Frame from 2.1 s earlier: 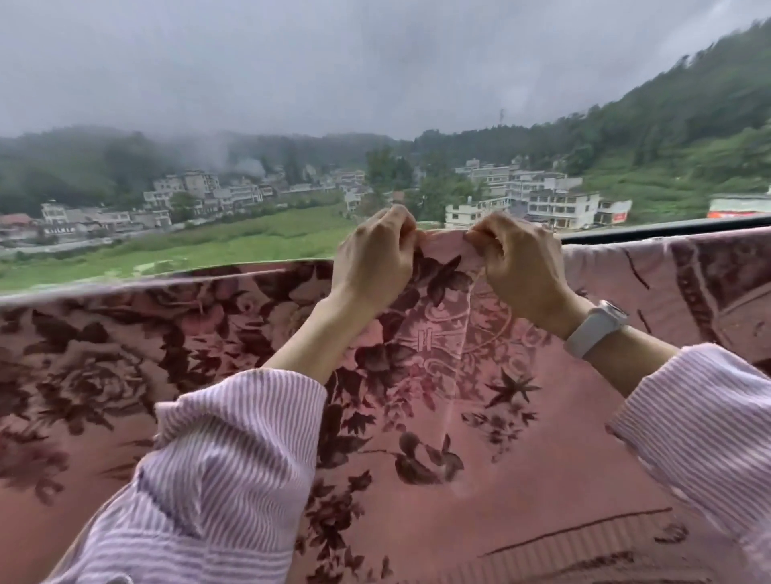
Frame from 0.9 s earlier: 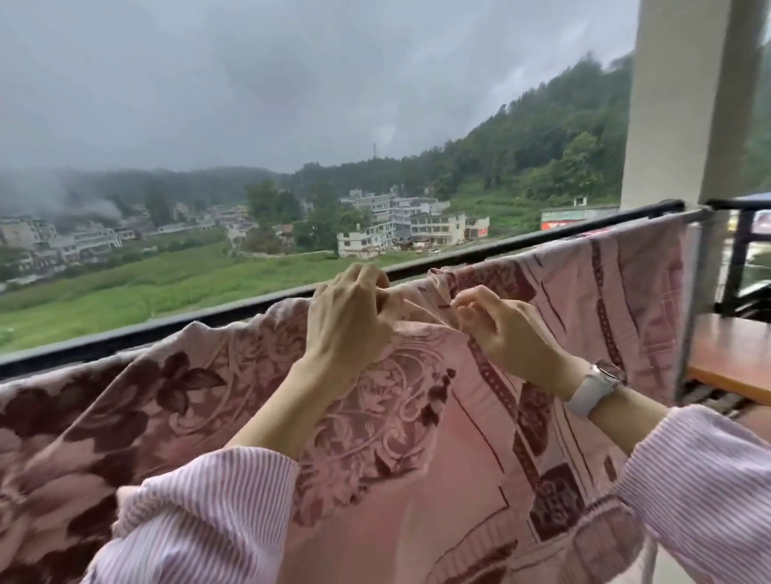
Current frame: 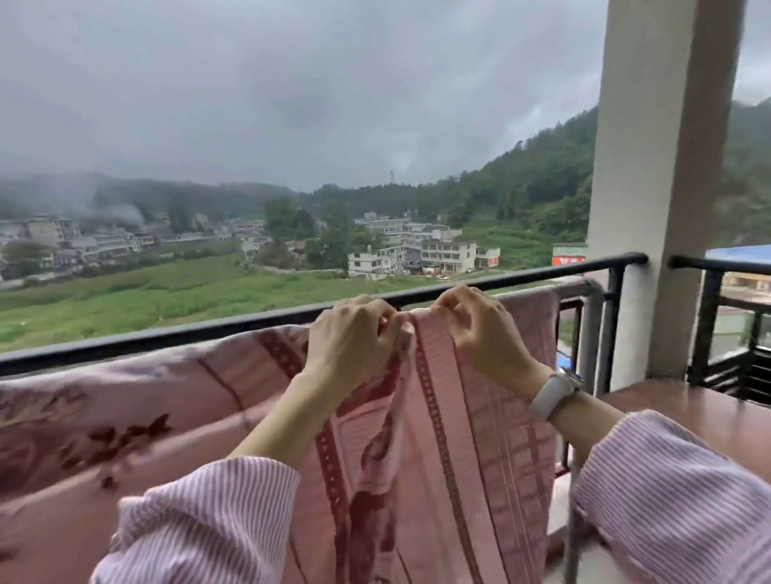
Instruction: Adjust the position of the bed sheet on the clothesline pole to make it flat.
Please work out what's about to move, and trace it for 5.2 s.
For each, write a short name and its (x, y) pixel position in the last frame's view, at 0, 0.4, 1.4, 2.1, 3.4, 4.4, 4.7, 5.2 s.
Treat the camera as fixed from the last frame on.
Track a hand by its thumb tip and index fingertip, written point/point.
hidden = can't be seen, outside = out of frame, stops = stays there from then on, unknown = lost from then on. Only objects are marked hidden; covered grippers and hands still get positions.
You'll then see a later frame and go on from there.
pink floral bed sheet: (325, 464) (444, 426) (486, 488) (488, 454) (589, 373) (647, 353) (653, 364) (652, 346)
left hand: (400, 310)/(390, 307) (498, 303)/(488, 293) (592, 405)/(574, 396) (588, 369)/(564, 371) (557, 304)/(549, 306) (615, 277)/(614, 278) (627, 302)/(620, 304) (612, 327)/(606, 301)
right hand: (438, 310)/(438, 311) (551, 303)/(558, 306) (625, 429)/(635, 443) (595, 458)/(591, 460) (545, 288)/(542, 285) (558, 269)/(560, 264) (571, 295)/(570, 292) (594, 291)/(577, 276)

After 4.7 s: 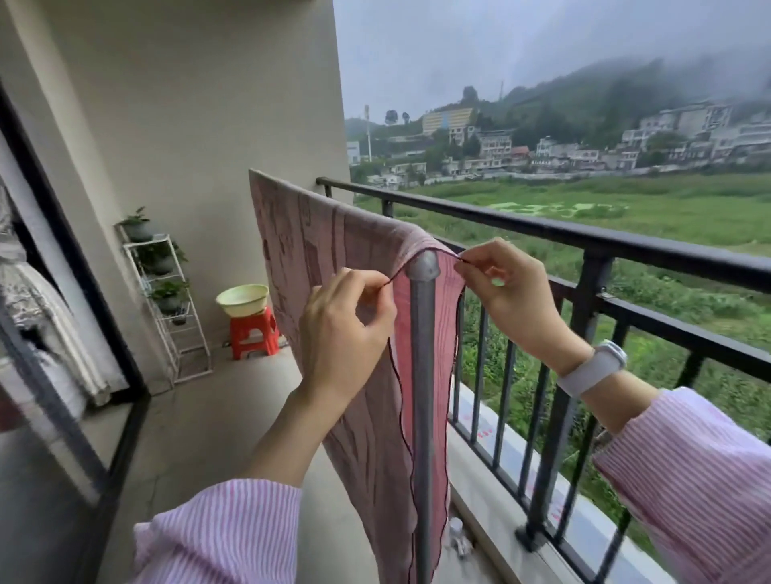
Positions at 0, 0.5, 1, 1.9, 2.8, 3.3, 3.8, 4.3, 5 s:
pink floral bed sheet: (361, 397) (313, 328) (236, 298) (295, 282) (277, 268) (269, 249) (267, 219) (269, 208) (255, 206)
left hand: (381, 283)/(384, 284) (406, 328)/(377, 266) (324, 305)/(335, 277) (328, 212)/(341, 195) (299, 199)/(311, 189) (286, 191)/(299, 184) (275, 179)/(287, 182) (266, 177)/(274, 178) (264, 177)/(268, 174)
right hand: (457, 267)/(453, 260) (444, 268)/(447, 232) (347, 279)/(351, 270) (350, 240)/(359, 207) (308, 210)/(323, 194) (293, 198)/(305, 187) (278, 186)/(289, 179) (277, 188)/(283, 180) (266, 180)/(270, 177)

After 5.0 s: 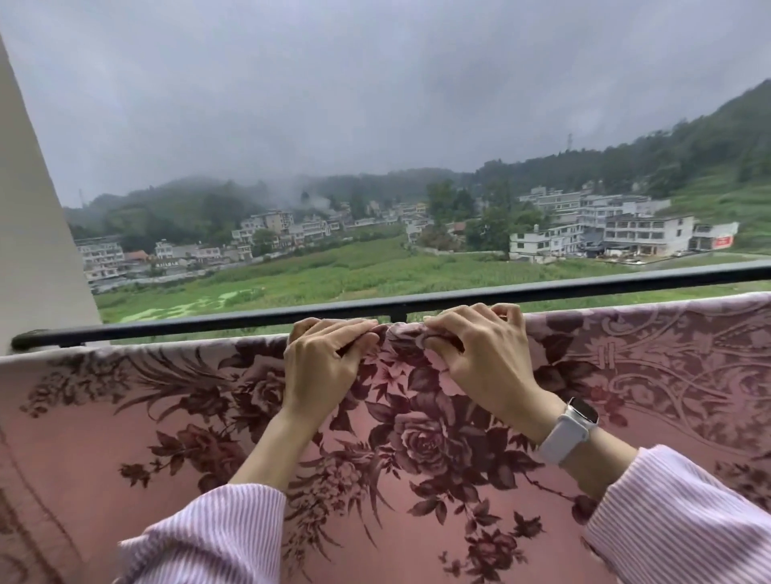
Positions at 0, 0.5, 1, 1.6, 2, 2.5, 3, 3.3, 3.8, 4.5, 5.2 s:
pink floral bed sheet: (398, 458) (354, 438) (266, 442) (76, 472) outside outside outside outside outside outside outside
left hand: (377, 334)/(374, 322) (299, 337)/(301, 329) (210, 343)/(214, 335) (85, 349)/(88, 346) (13, 370)/(25, 352) outside outside outside outside outside outside
right hand: (423, 341)/(425, 324) (346, 337)/(351, 325) (261, 349)/(270, 340) (115, 366)/(132, 344) (6, 369)/(42, 352) outside/(3, 354) outside outside outside outside outside

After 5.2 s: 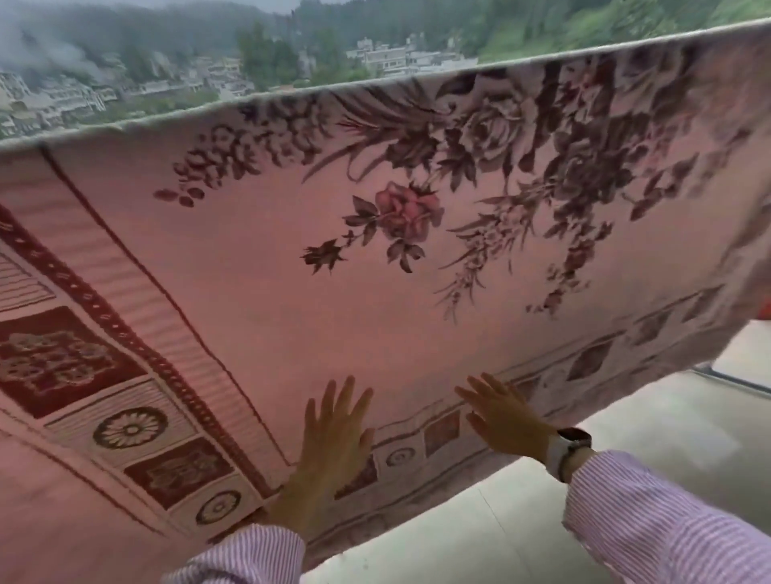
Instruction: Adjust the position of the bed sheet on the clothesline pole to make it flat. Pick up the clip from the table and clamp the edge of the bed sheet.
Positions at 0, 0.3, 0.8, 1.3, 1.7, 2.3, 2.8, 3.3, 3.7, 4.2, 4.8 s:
pink floral bed sheet: (398, 289) (398, 289) (398, 289) (398, 289) (398, 289) (398, 289) (398, 289) (398, 289) (398, 289) outside outside
left hand: (373, 423)/(371, 382) (593, 350)/(596, 319) outside outside outside outside outside outside outside outside outside
right hand: (466, 411)/(453, 382) (672, 377)/(652, 359) outside outside outside outside outside outside outside outside outside

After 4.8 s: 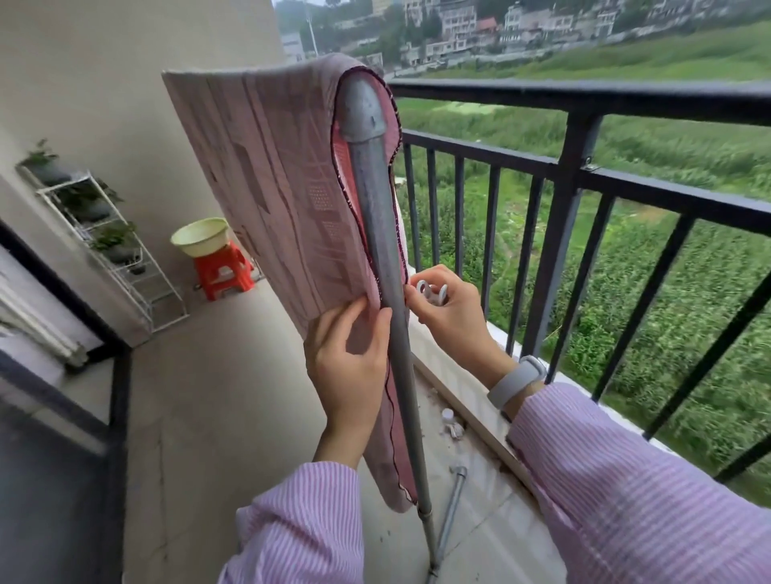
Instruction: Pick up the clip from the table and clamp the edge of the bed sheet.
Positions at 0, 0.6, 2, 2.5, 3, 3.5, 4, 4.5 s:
pink floral bed sheet: (295, 217) (316, 255) (313, 253) (313, 255) (309, 255) (315, 250) (307, 248) (303, 240)
white plastic clip: (431, 293) (475, 324) (478, 265) (451, 238) (479, 264) (467, 271) (433, 292) (433, 294)
left hand: (385, 307)/(372, 298) (396, 332)/(397, 331) (420, 305)/(417, 330) (419, 311)/(416, 336) (419, 316)/(415, 322) (421, 314)/(421, 316) (424, 317)/(424, 316) (441, 377)/(425, 343)
right hand: (404, 287)/(404, 290) (442, 314)/(441, 319) (435, 256)/(436, 258) (409, 232)/(437, 248) (487, 234)/(473, 247) (472, 289)/(469, 294) (446, 293)/(492, 332) (477, 333)/(491, 272)

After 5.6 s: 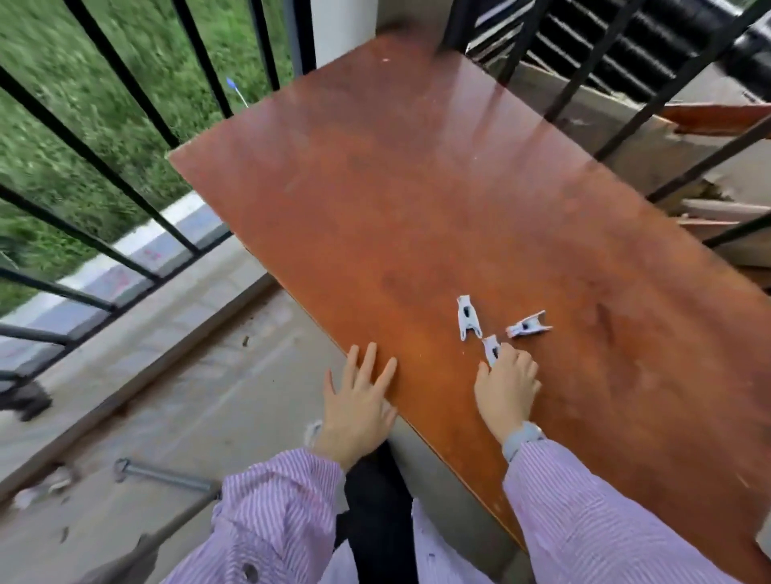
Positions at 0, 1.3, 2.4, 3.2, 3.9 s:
white plastic clip: (492, 349) outside outside outside outside
left hand: (397, 400)/(392, 353) outside outside outside outside
right hand: (487, 362)/(505, 345) outside outside outside outside

